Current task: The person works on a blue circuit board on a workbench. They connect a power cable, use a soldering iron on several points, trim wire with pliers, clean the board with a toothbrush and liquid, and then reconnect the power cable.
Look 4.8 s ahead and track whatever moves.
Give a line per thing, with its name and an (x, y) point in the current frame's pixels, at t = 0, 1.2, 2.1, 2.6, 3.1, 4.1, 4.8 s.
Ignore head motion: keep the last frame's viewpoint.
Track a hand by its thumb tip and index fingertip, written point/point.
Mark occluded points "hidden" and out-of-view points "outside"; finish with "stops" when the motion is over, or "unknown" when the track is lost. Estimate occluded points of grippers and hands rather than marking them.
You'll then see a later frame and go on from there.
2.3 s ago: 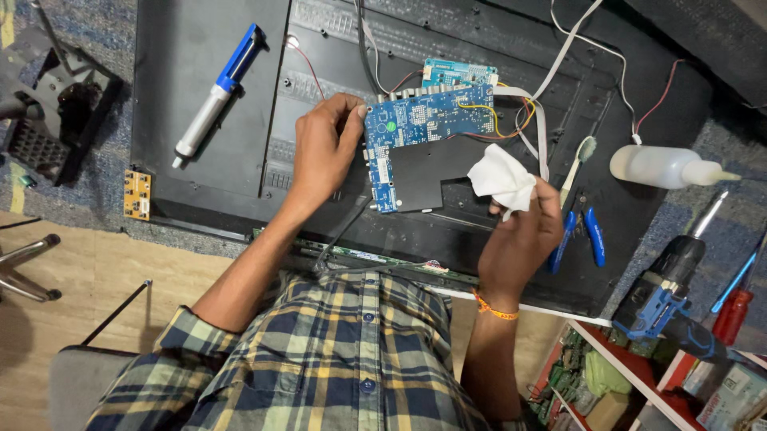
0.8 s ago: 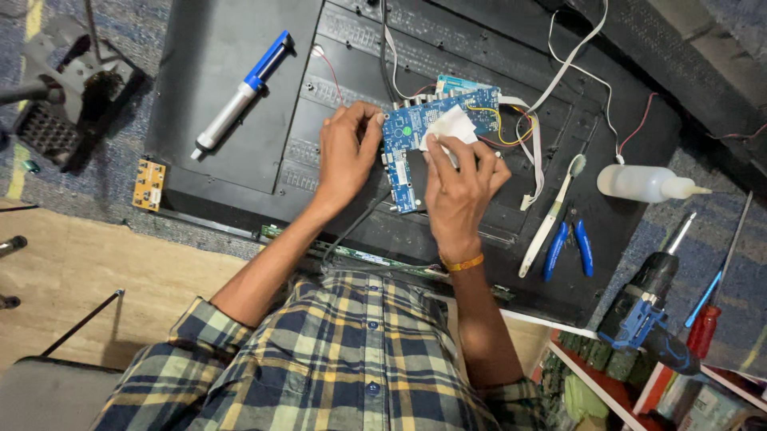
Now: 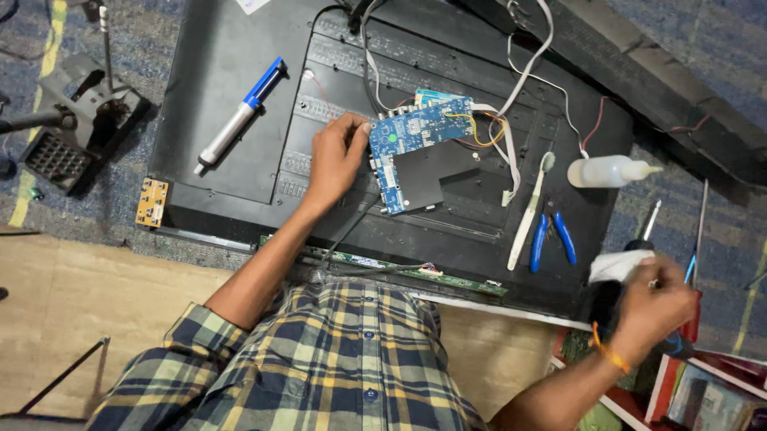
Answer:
blue circuit board: (413, 138) (463, 192) (451, 216) (460, 198) (444, 175) (477, 160) (461, 197)
white tissue: (617, 266) (641, 224) stops
black power cable: (368, 78) (368, 78) (368, 78) (382, 105) (352, 98) (363, 87) (374, 121)
left hand: (365, 126)/(366, 129) (497, 260)/(499, 243) (408, 203)/(391, 203) (407, 174)/(390, 179) (386, 155)/(381, 160) (402, 117)/(403, 130) (407, 196)/(401, 183)
right hand: (649, 257)/(649, 255) (539, 255)/(497, 218) (474, 244)/(489, 228) (473, 232)/(491, 216) (461, 210)/(480, 193) (544, 177)/(539, 166) (492, 233)/(508, 215)

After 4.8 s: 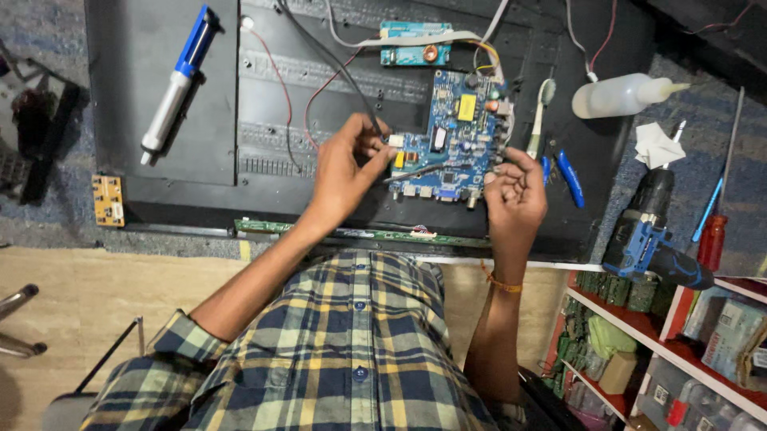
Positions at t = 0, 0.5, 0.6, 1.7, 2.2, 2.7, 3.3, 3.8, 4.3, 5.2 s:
blue circuit board: (451, 141) (469, 154) (454, 158) (444, 147) (470, 136) (473, 133) stops
grey-white ribbon cable: (489, 50) (489, 50) (489, 50) outside outside stops
black power cable: (336, 66) (335, 67) (309, 55) (295, 35) (323, 43) (338, 51) stops
left hand: (390, 148)/(381, 135) (393, 150)/(383, 147) (371, 146)/(361, 149) (376, 125)/(378, 122) (410, 123)/(409, 122) (409, 136)/(407, 123) (400, 135)/(397, 128) stops
right hand: (489, 177)/(506, 155) (496, 193)/(525, 165) (473, 207)/(492, 191) outside (545, 96)/(560, 78) (500, 141)/(519, 120) (499, 141)/(517, 117) (500, 139)/(518, 117) (500, 140)/(518, 118) (501, 144)/(516, 123)

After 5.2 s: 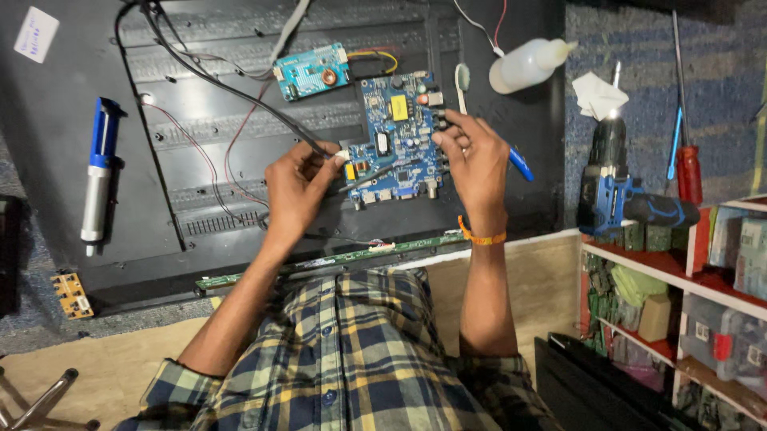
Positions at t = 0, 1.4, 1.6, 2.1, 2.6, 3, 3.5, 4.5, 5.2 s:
blue circuit board: (397, 142) (396, 142) (393, 143) (415, 129) stops
blue and silver desoldering pump: (99, 175) (99, 175) (99, 175) (99, 175) (99, 175) (99, 175) (57, 151) (66, 171) (113, 191)
black power cable: (246, 98) (245, 98) (241, 100) (274, 92) stops
left hand: (337, 158)/(335, 152) (338, 162)/(332, 157) (332, 157)/(330, 150) (282, 185)/(281, 172) (289, 229)/(291, 222) (193, 240)/(195, 230) (95, 202)/(88, 199) (108, 230)/(135, 216) (334, 199)/(352, 202)
right hand: (437, 136)/(446, 112) (435, 141)/(445, 115) (434, 137)/(443, 114) (544, 213)/(548, 200) (394, 196)/(392, 183) (307, 195)/(302, 183) (159, 183)/(138, 162) (180, 212)/(169, 201) (496, 181)/(496, 170)

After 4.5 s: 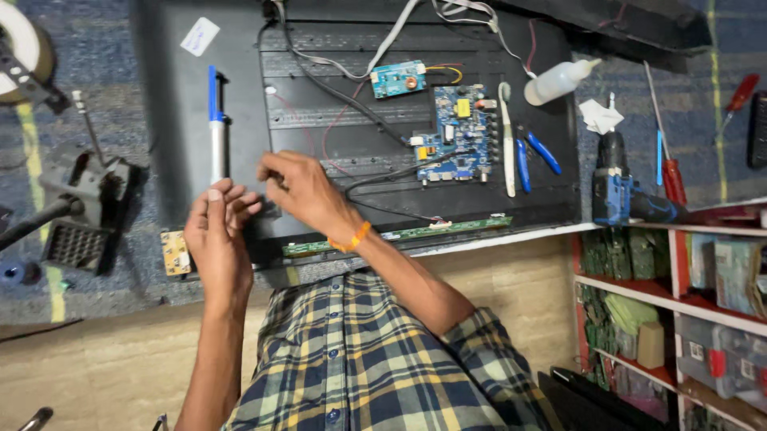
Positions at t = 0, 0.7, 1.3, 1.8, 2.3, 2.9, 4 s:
long red-handled screwdriver: (665, 150) (665, 150) (667, 157) (721, 81) (717, 111) (704, 168) (730, 157)
blue and silver desoldering pump: (218, 132) (236, 154) stops
left hand: (216, 194)/(234, 188) (391, 188)/(402, 194) (460, 197)/(460, 199) (500, 197)/(500, 197) (479, 186)/(484, 184) (479, 181)/(491, 180) (477, 175)/(483, 183)
right hand: (272, 186)/(265, 177) (525, 174)/(524, 165) (663, 188)/(688, 182) (762, 65)/(742, 75) outside (669, 162)/(687, 153) (643, 152)/(672, 146)

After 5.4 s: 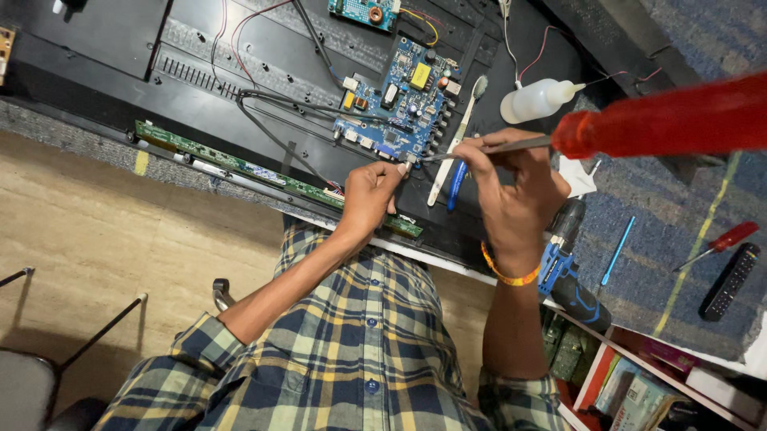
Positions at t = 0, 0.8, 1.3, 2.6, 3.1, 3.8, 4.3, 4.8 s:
long red-handled screwdriver: (587, 134) (604, 131) (603, 126) (600, 125) (594, 129) (598, 173) (605, 269) (554, 281)
left hand: (405, 167)/(409, 181) (404, 166)/(408, 181) (404, 165)/(405, 182) (346, 141)/(341, 121) (343, 142)/(338, 123) (305, 146)/(320, 142) (330, 133)/(347, 149) (336, 118)/(352, 146)
right hand: (466, 145)/(496, 136) (473, 145)/(491, 134) (483, 159)/(495, 133) (473, 142)/(472, 133) (469, 139)/(477, 140) (480, 148)/(488, 147) (509, 195)/(525, 187) (475, 212)/(494, 219)

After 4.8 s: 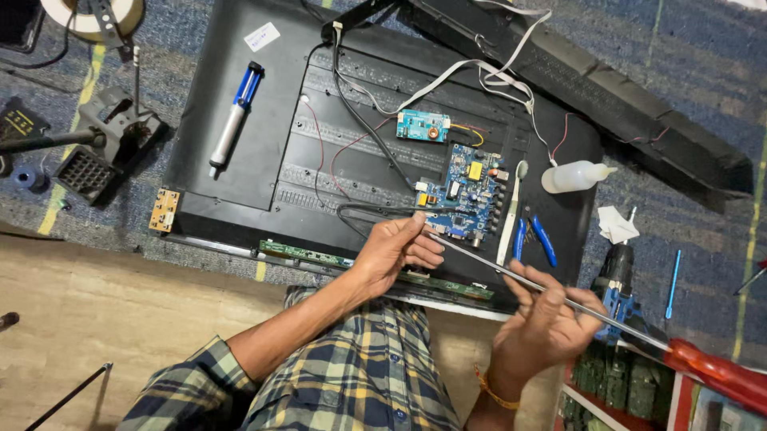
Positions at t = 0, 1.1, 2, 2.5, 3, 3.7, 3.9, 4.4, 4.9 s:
long red-handled screwdriver: (641, 336) (662, 362) (635, 105) (573, 72) (555, 90) (578, 93) stops
left hand: (417, 215)/(430, 234) (407, 223)/(421, 260) (383, 218)/(392, 240) (375, 217)/(386, 238) stops
right hand: (557, 283)/(572, 286) (538, 282)/(548, 285) (524, 122)/(532, 119) (512, 103)/(522, 87) (515, 91)/(532, 100) (518, 96)/(530, 103) (510, 106)/(514, 91) (511, 103)/(515, 107) (505, 110)/(518, 116)

